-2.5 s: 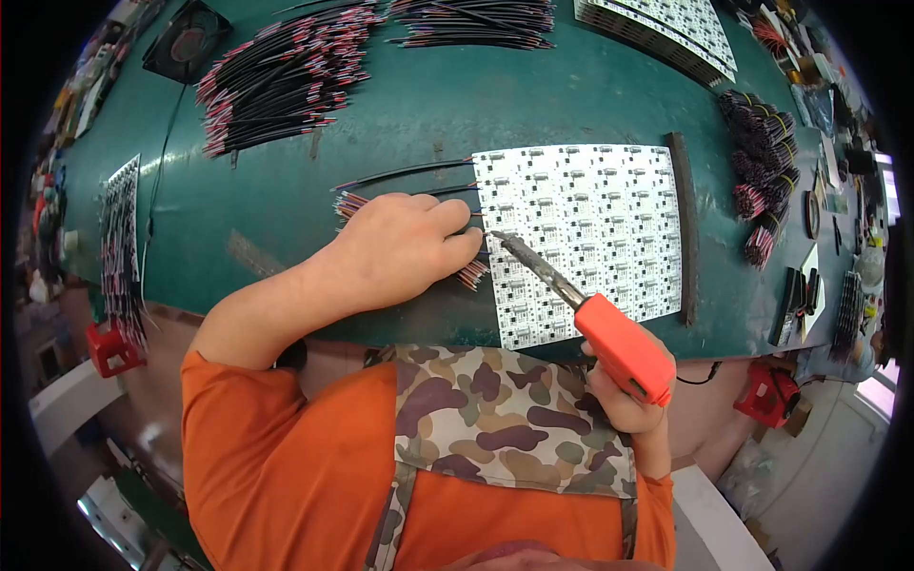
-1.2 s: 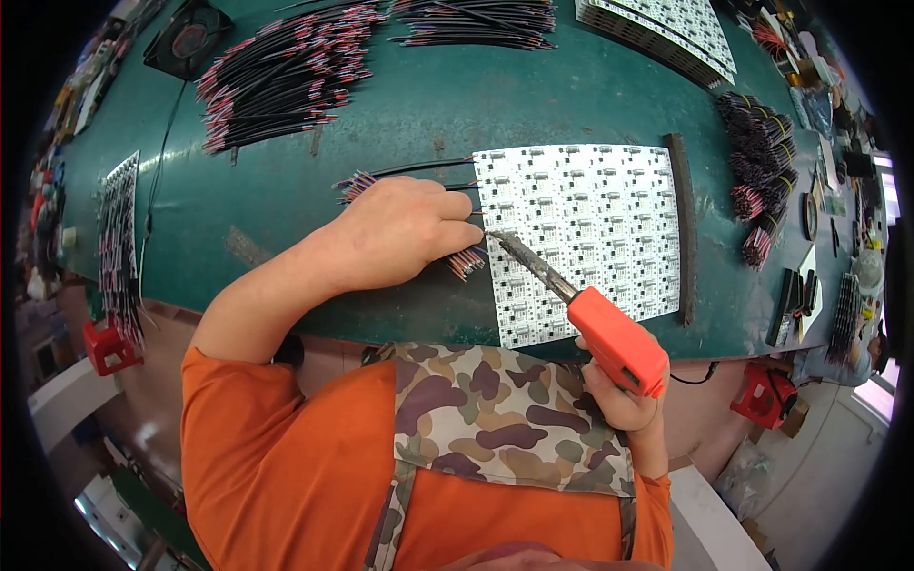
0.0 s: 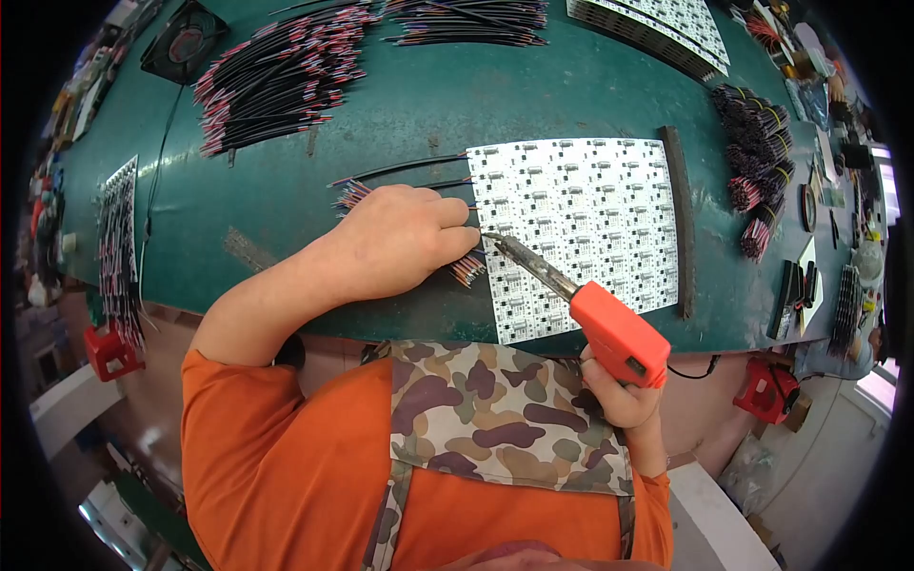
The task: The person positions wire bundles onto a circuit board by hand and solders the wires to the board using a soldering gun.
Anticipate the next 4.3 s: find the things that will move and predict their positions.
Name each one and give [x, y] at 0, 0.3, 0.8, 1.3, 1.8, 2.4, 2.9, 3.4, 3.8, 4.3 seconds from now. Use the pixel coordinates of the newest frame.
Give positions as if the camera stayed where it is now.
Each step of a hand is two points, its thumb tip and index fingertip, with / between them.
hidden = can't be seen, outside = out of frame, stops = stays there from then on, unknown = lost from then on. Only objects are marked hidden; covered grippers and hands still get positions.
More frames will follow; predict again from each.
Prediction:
orange soldering gun: [608, 325] [623, 319] [626, 307] [623, 305] [623, 332] [640, 326] [608, 344] [593, 352] [608, 360] [603, 356]
bundle of black wires with blue and orange tips: [408, 233] [408, 233] [407, 233] [407, 235] [408, 238] [406, 239] [411, 254] stops
right hand: [588, 371]/[590, 344] [601, 364]/[602, 324] [605, 355]/[610, 306] [600, 353]/[604, 304] [598, 367]/[602, 334] [605, 383]/[614, 326] [588, 379]/[592, 349] [581, 379]/[594, 333] [598, 379]/[597, 356] [583, 384]/[592, 350]

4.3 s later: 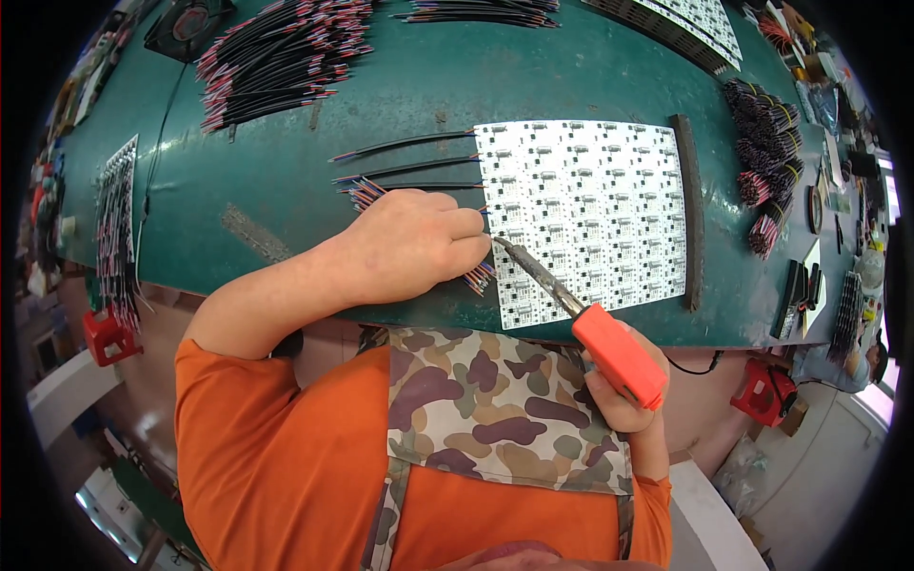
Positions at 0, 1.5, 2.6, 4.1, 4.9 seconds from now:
orange soldering gun: [608, 345] [629, 348] [608, 354] [609, 361] [607, 374]
bundle of black wires with blue and orange tips: [420, 236] [379, 129] [420, 268] stops
left hand: [462, 257]/[464, 248] [406, 141]/[412, 117] [456, 279]/[474, 261] [458, 275]/[468, 268] [455, 276]/[480, 259]
right hand: [587, 374]/[597, 339] [603, 379]/[614, 345] [594, 378]/[598, 359] [588, 387]/[601, 347] [592, 391]/[597, 377]

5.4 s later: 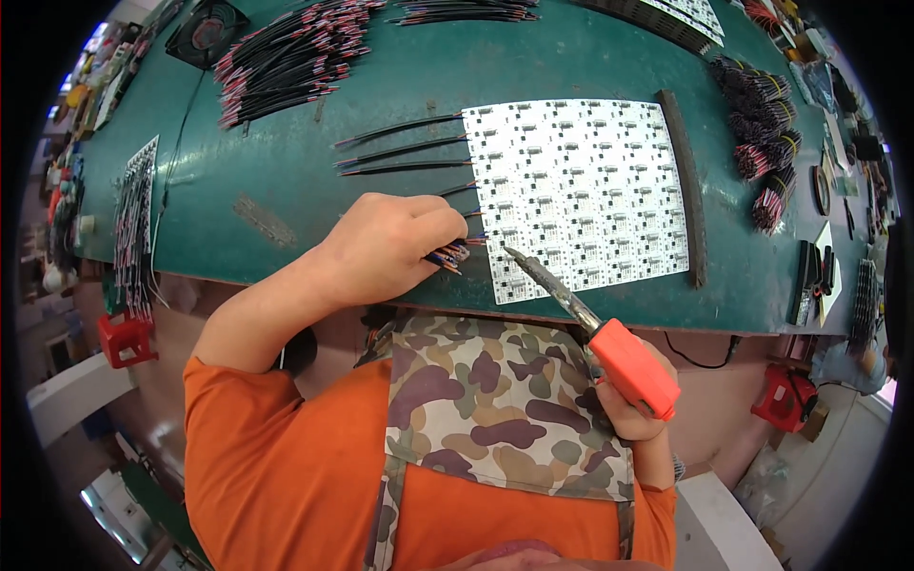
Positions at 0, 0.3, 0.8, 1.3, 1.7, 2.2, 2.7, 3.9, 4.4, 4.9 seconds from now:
orange soldering gun: [623, 360] [626, 364] [610, 358] [597, 369] [624, 370] [615, 361] [606, 370] [670, 295] [674, 273] [671, 289]
bundle of black wires with blue and orange tips: [421, 250] [413, 264] [417, 264] [417, 262] [419, 261] [418, 258] [418, 259] [417, 260] [415, 223] [294, 136]
white circuit board panel: [578, 196] [578, 196] [578, 196] [578, 196] [578, 196] [578, 196] [578, 196] [579, 192] [577, 175] [577, 175]
left hand: [448, 253]/[458, 237] [455, 277]/[473, 264] [458, 277]/[466, 267] [459, 277]/[478, 261] [460, 276]/[477, 261] [456, 279]/[478, 266] [457, 280]/[476, 268] [456, 278]/[469, 263] [455, 227]/[458, 212] [302, 101]/[316, 85]
right hand: [602, 382]/[604, 358] [602, 383]/[611, 348] [593, 379]/[606, 338] [583, 390]/[604, 339] [608, 380]/[611, 354] [594, 385]/[603, 345] [595, 391]/[598, 379] [647, 339]/[649, 279] [651, 313]/[661, 254] [648, 329]/[656, 270]

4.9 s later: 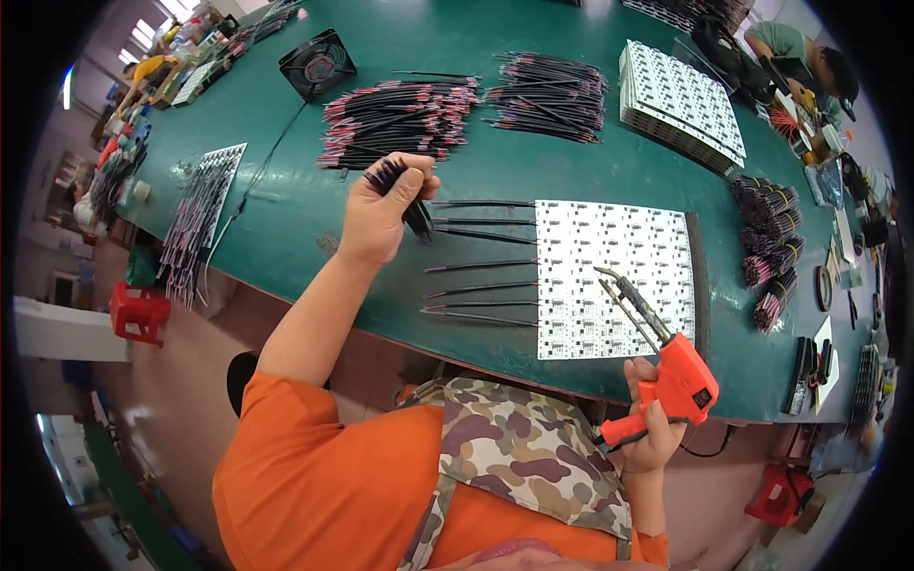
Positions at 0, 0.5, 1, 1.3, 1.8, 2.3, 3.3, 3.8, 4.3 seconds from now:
orange soldering gun: [677, 374] [674, 389] [633, 431] [625, 430] [618, 439] [634, 443] [616, 447] [643, 444] [656, 404]
bundle of black wires with blue and orange tips: [401, 197] [468, 279] [479, 336] [480, 334] [482, 335] [483, 335] [484, 338] [484, 335] [393, 202]
left hand: [416, 170]/[428, 160] [496, 272]/[518, 254] [504, 351]/[528, 339] [507, 350]/[519, 342] [508, 352]/[513, 345] [505, 354]/[526, 341] [508, 356]/[511, 349] [509, 353]/[526, 341] [417, 186]/[424, 180]
right hand: [655, 405]/[666, 359] [654, 426]/[659, 380] [613, 454]/[621, 426] [609, 449]/[612, 434] [604, 453]/[614, 430] [619, 455]/[624, 446] [607, 461]/[613, 435] [623, 455]/[628, 435] [629, 429]/[638, 396]

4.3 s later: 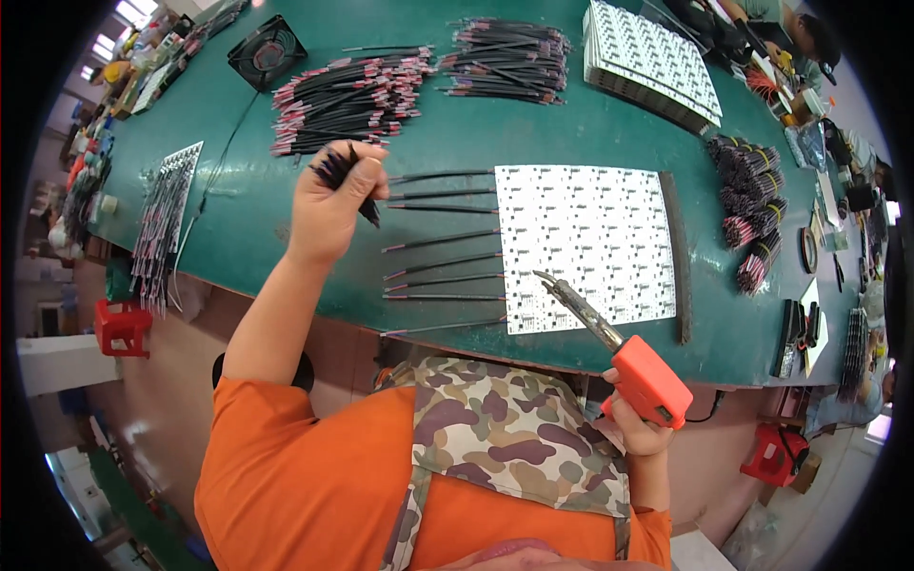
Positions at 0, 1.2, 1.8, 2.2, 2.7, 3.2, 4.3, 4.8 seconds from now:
orange soldering gun: [641, 375] [719, 242] [720, 240] [720, 238] [718, 239] [717, 237] [706, 226] [600, 127]
bundle of black wires with red and white tips: hidden hidden [340, 82] [340, 81] [337, 73] [276, 71] [252, 91] [519, 94]
right hand: [614, 401]/[622, 368] [702, 268]/[704, 234] [702, 262]/[707, 230] [701, 258]/[707, 228] [697, 261]/[704, 226] [698, 256]/[705, 226] [683, 251]/[693, 216] [561, 173]/[613, 114]

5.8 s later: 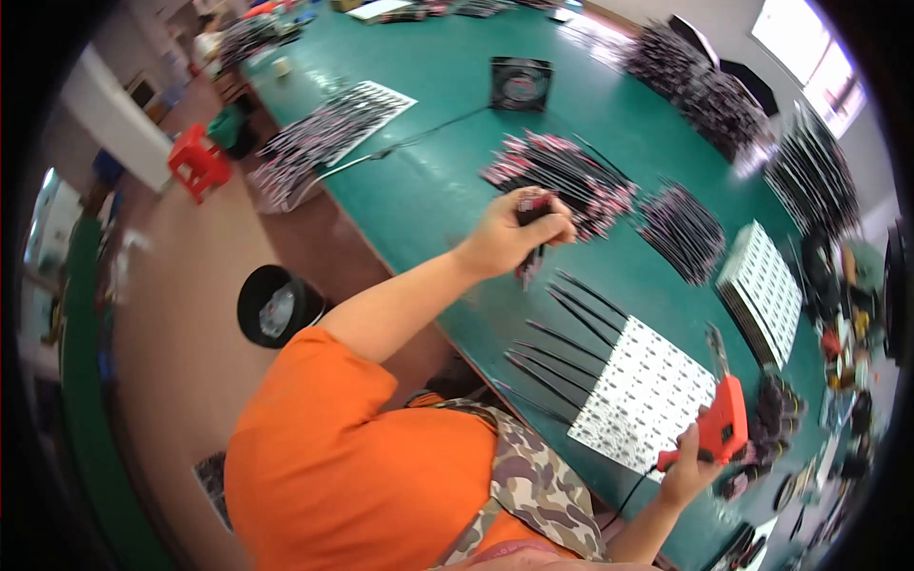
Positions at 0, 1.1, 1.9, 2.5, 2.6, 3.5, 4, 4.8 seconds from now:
orange soldering gun: [721, 418] [710, 437] [679, 423] [669, 423] [669, 424] [671, 428] stops
bundle of black wires with red and white tips: [534, 228] [602, 279] [605, 303] stops
left hand: [563, 224]/[566, 219] [606, 296]/[629, 294] [611, 333]/[626, 332] [608, 333]/[621, 329] [608, 333]/[620, 329] [610, 332]/[623, 330] stops
right hand: [696, 428]/[711, 412] [691, 453]/[704, 426] [660, 446]/[674, 420] [650, 443]/[671, 414] [651, 443]/[672, 414] [650, 450]/[667, 422] [650, 448]/[669, 421] [647, 453]/[663, 427]

